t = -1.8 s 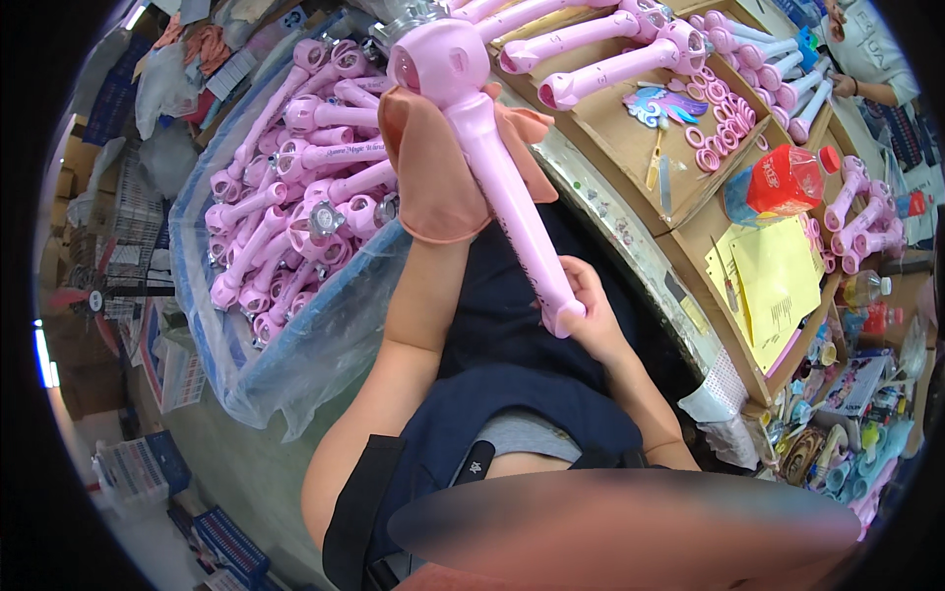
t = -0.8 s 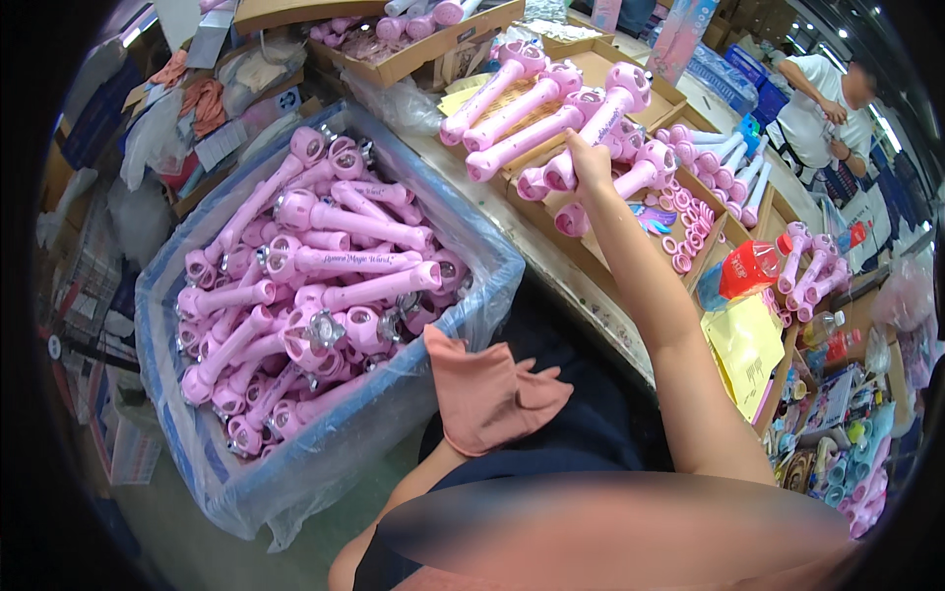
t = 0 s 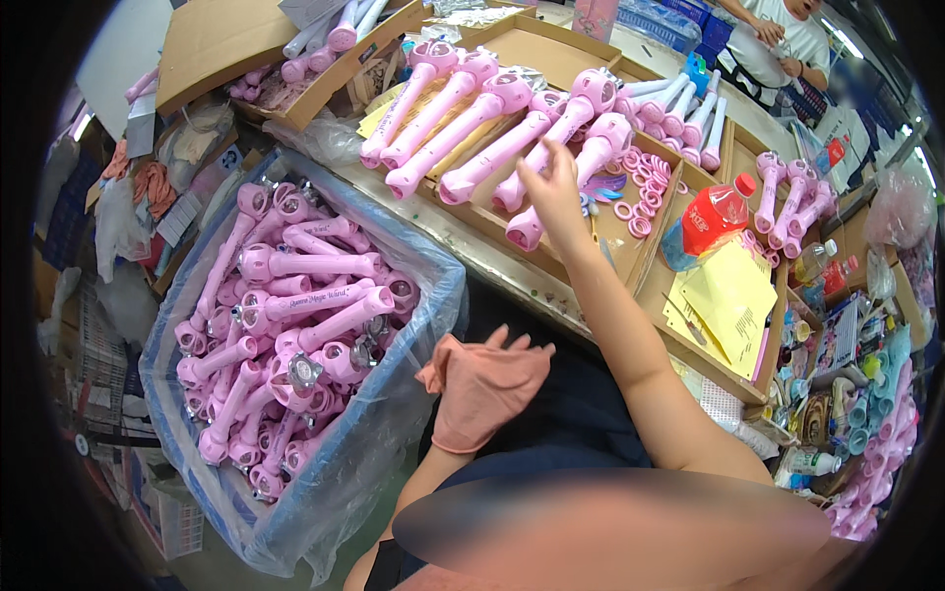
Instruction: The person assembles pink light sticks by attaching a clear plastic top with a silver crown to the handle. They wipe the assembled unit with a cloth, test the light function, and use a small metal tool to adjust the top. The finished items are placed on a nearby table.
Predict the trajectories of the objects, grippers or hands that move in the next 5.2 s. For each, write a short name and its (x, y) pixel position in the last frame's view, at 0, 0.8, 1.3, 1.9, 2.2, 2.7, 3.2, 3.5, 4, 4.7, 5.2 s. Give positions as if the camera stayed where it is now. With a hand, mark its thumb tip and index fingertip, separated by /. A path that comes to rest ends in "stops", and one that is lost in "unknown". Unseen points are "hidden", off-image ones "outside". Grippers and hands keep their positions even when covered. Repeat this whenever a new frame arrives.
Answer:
pink light stick with silver crown: (334, 327) (334, 327) (334, 327) (334, 327) (334, 327) (334, 327) (318, 326) (327, 353) (389, 312) (501, 278) (532, 281)
pink light stick with silver crown: (580, 168) (608, 181) (570, 166) stops
salmon-pink wiping cloth: (481, 387) (555, 255) (531, 289) (539, 292) (547, 301) (264, 461) (314, 443) (324, 400) (449, 377) (487, 388) (494, 391)
plastic bottle with red label and cap: (709, 220) (703, 210) (659, 203) (658, 221) (711, 218) (710, 245) stops
left hand: (533, 377)/(540, 351) (587, 242)/(575, 238) (582, 258)/(579, 257) (610, 246)/(614, 239) (506, 230)/(561, 252) (267, 411)/(248, 407) (293, 413)/(289, 388) (320, 343)/(300, 363) (438, 304)/(457, 319) (514, 364)/(519, 359) (551, 373)/(545, 362)
right hand: (517, 162)/(546, 140) (675, 206)/(741, 210) (657, 225)/(640, 196) (664, 237)/(649, 206) (683, 215)/(736, 198) (611, 203)/(656, 185) (379, 306)/(367, 282) (437, 348)/(412, 321) (497, 394)/(505, 358) (486, 219)/(500, 171) (501, 210)/(536, 163)

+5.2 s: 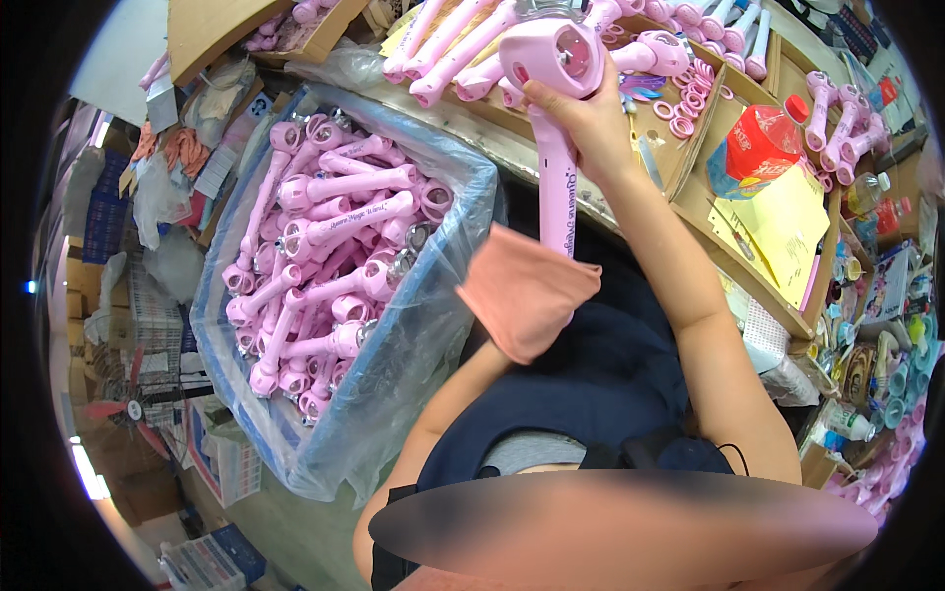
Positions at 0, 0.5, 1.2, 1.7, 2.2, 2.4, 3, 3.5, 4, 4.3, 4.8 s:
pink light stick with silver crown: (557, 170) (560, 183) (566, 194) (571, 190) (540, 248) (540, 257) (544, 271) (542, 274) (548, 276) (553, 279) (544, 266)
salmon-pink wiping cloth: (526, 293) (532, 330) (540, 330) (530, 284) (474, 260) (459, 242) (450, 252) (472, 287) (471, 274) (462, 268) (474, 274)
left hand: (585, 274)/(580, 263) (589, 306)/(594, 306) (575, 285)/(596, 300) (497, 223)/(590, 255) (473, 178)/(494, 167) (508, 192)/(495, 172) (449, 183)/(500, 170) (520, 218)/(486, 183) (463, 201)/(506, 187) (509, 212)/(522, 182) (453, 200)/(482, 185)
right hand: (520, 100)/(556, 55) (555, 90)/(525, 83) (556, 114)/(536, 122) (541, 177)/(539, 150) (558, 288)/(564, 218) (555, 276)/(558, 220) (542, 309)/(533, 257) (543, 307)/(562, 278) (553, 306)/(565, 275) (557, 322)/(551, 304) (545, 302)/(564, 270)

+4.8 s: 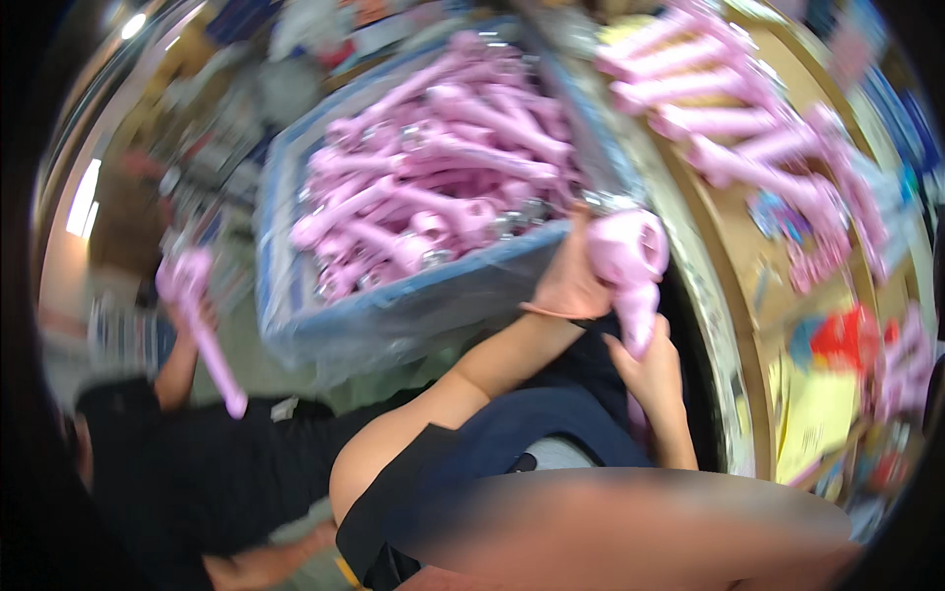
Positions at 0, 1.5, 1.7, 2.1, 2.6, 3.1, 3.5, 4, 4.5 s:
pink light stick with silver crown: (635, 313) (597, 297) (586, 288) (573, 270) (581, 271) (585, 276) (564, 287) (599, 282) (610, 335)
salmon-pink wiping cloth: (573, 278) (548, 301) (539, 301) (513, 288) (509, 273) (513, 264) (480, 249) (518, 298) (516, 247)
left hand: (600, 206)/(630, 211) (526, 227)/(620, 261) (515, 215)/(612, 239) (490, 199)/(576, 209) (495, 188)/(563, 191) (517, 175)/(566, 179) (452, 178)/(551, 162) (501, 203)/(566, 200) (549, 205)/(591, 197)
right hand: (608, 341)/(640, 325) (376, 582)/(363, 570) (438, 510)/(399, 499) (577, 348)/(601, 314) (599, 354)/(619, 331) (603, 361)/(625, 334) (583, 370)/(596, 347) (588, 319)/(611, 303) (608, 388)/(628, 369)

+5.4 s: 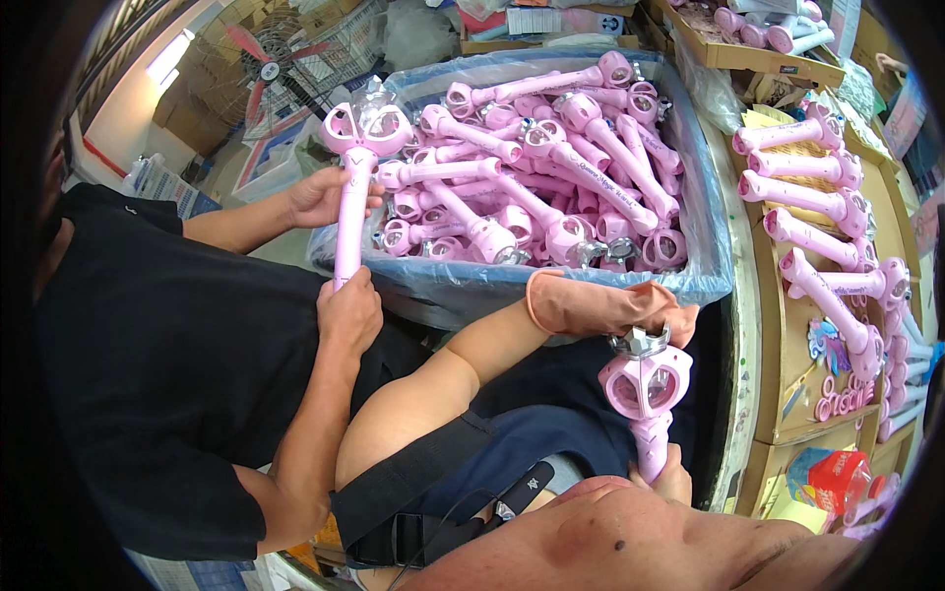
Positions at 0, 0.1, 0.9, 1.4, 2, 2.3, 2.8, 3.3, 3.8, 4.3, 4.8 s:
pink light stick with silver crown: (650, 426) (651, 428) (655, 427) (660, 424) (699, 407) (694, 402) (675, 397) (673, 402) (671, 422) (659, 369) (675, 387)
salmon-pink wiping cloth: (608, 307) (608, 310) (630, 334) (634, 322) (629, 316) (622, 322) (621, 325) (618, 333) (613, 344) (599, 354) (631, 370)
left hand: (679, 286)/(695, 303) (681, 291)/(694, 308) (703, 337)/(709, 317) (679, 282)/(705, 310) (667, 254)/(709, 284) (688, 287)/(715, 311) (704, 311)/(711, 308) (668, 276)/(699, 317) (678, 292)/(707, 330) (677, 375)/(708, 336) (714, 369)/(731, 348)
right hand: (631, 468)/(657, 456) (634, 472)/(658, 459) (637, 468)/(661, 455) (635, 463)/(662, 449) (658, 445)/(687, 427) (662, 435)/(691, 419) (651, 423)/(680, 408) (650, 435)/(674, 416) (644, 453)/(666, 428) (623, 395)/(647, 363) (642, 435)/(630, 415)

